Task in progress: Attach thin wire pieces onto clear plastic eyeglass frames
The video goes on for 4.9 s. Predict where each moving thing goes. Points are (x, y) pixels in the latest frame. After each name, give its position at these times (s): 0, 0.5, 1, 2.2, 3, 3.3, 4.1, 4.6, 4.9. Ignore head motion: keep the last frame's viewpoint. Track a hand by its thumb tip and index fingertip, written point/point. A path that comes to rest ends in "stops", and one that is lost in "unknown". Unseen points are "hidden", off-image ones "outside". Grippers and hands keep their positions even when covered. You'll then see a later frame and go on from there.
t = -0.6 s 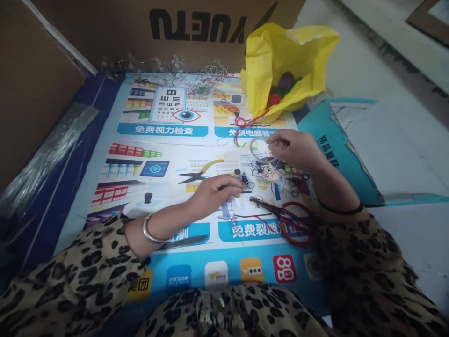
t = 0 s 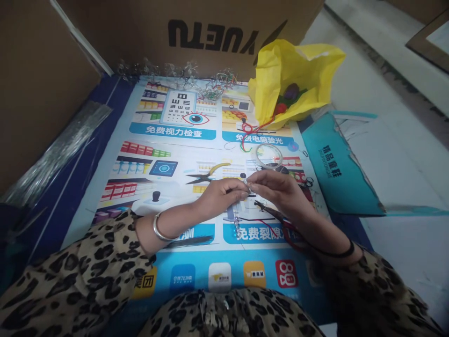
thin wire loop with beads: (237, 212) (240, 212) (240, 211) (242, 208) (247, 206) (248, 210) (246, 210) (253, 189) (232, 180)
left hand: (247, 194)/(247, 198) (245, 193)/(246, 193) (245, 190)/(244, 193) (247, 193)/(248, 187) (245, 186)/(243, 190) (245, 187)/(243, 190) (246, 188)/(244, 191) (230, 193)/(236, 196) (213, 177)/(225, 176)
right hand: (252, 188)/(248, 185) (253, 188)/(250, 185) (258, 185)/(250, 183) (253, 189)/(251, 190) (285, 211)/(276, 212) (284, 235)/(275, 223) (277, 227)/(270, 225) (275, 183)/(267, 183) (244, 163)/(239, 160)

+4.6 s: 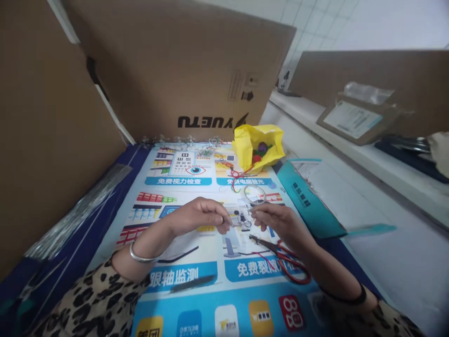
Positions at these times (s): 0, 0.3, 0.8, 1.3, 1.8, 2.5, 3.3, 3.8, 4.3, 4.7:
thin wire loop with beads: (241, 219) (226, 214) (220, 203) (215, 204) (210, 204) (204, 205) stops
yellow-handled needle-nose pliers: (206, 217) (206, 217) (206, 217) (206, 217) (206, 217) (220, 206) (222, 204) (223, 205) stops
left hand: (225, 220)/(229, 224) (214, 211)/(221, 211) (214, 209)/(217, 211) (209, 206)/(211, 213) (207, 201)/(210, 204) (203, 192)/(206, 195) (207, 195)/(208, 197) (207, 195)/(208, 196) (207, 196)/(209, 198) (206, 198)/(212, 197)
right hand: (257, 214)/(252, 215) (233, 201)/(230, 199) (225, 193)/(221, 194) (221, 200)/(216, 200) (216, 228)/(210, 208) (219, 210)/(218, 208) (220, 208)/(221, 206) (220, 208)/(221, 206) (221, 208)/(221, 208) (220, 208)/(221, 219)

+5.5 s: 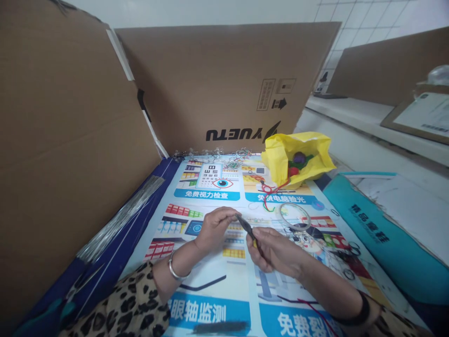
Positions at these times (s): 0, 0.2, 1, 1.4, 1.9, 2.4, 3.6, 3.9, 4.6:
thin wire loop with beads: (234, 230) (234, 227) (238, 219) (247, 217) (250, 227) (248, 231) (248, 241) stops
yellow-handled needle-nose pliers: (250, 233) (248, 230) (243, 254) (246, 257) stops
left hand: (236, 217)/(241, 216) (234, 214)/(238, 215) (231, 211)/(235, 212) (232, 211)/(235, 214) (239, 218)/(239, 220) (244, 224)/(243, 226) (247, 226)/(246, 221) (247, 227)/(244, 225) (244, 227)/(242, 229)
right hand: (254, 228)/(249, 244) (252, 227)/(246, 237) (242, 260)/(243, 254) (265, 216)/(267, 207) (263, 218)/(257, 214) (259, 222)/(253, 224) (260, 226)/(256, 229) (259, 226)/(255, 230) (254, 227)/(256, 233)

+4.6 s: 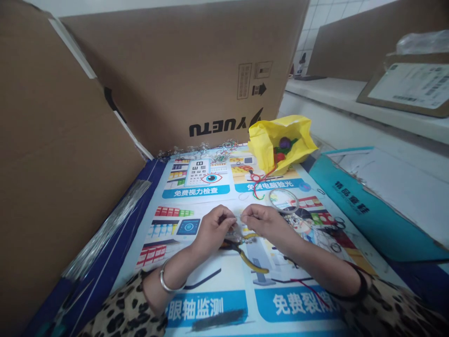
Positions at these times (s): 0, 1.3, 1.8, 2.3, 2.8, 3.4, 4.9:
thin wire loop with beads: (238, 235) (238, 239) (239, 239) (236, 240) (236, 239) (235, 237) (221, 220)
left hand: (234, 219)/(232, 221) (230, 220)/(235, 224) (235, 220)/(233, 222) (233, 218)/(233, 222) (231, 218)/(233, 223) (231, 220)/(235, 223) (214, 199)/(215, 203)
right hand: (242, 218)/(245, 223) (244, 224)/(247, 224) (245, 218)/(244, 224) (242, 221)/(246, 226) (242, 223)/(246, 226) (243, 227)/(249, 231) (250, 269)/(235, 243)

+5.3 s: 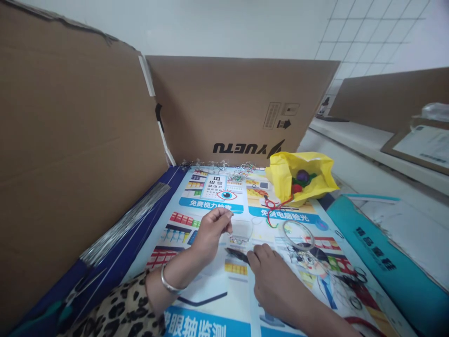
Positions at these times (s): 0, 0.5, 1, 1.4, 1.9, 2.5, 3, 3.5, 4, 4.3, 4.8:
thin wire loop with beads: (239, 235) (245, 254) (250, 261) (250, 263) (250, 269) (250, 268) (256, 262) (246, 257) (239, 258) (237, 258) (234, 258)
yellow-handled needle-nose pliers: (246, 258) (261, 244) (264, 240) (263, 241) (264, 243) (264, 245) (267, 243) (265, 243) (263, 247) stops
left hand: (231, 213)/(232, 218) (240, 223)/(239, 230) (245, 231)/(243, 240) (245, 233)/(244, 241) (247, 237)/(246, 246) (248, 237)/(247, 247) (250, 240)/(251, 245) (247, 237)/(247, 243) (248, 240)/(246, 244) (249, 241)/(247, 246) (250, 243)/(247, 247)
right hand: (261, 280)/(249, 264) (261, 249)/(257, 243) (263, 246)/(261, 235) (265, 245)/(261, 233) (264, 247)/(261, 234) (262, 250)/(260, 241) (265, 246)/(263, 239) (262, 247)/(260, 241) (259, 251)/(257, 250) stops

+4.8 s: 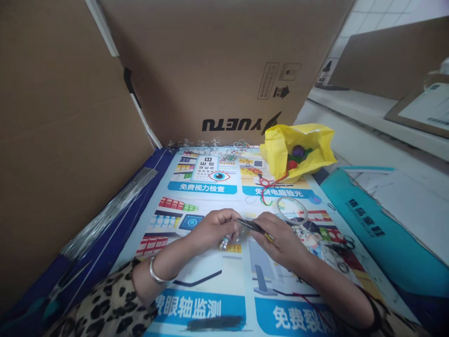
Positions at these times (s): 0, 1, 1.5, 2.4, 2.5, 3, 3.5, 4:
thin wire loop with beads: (227, 241) (237, 244) (234, 245) (237, 245) (239, 244) (238, 246) (239, 247) (232, 245)

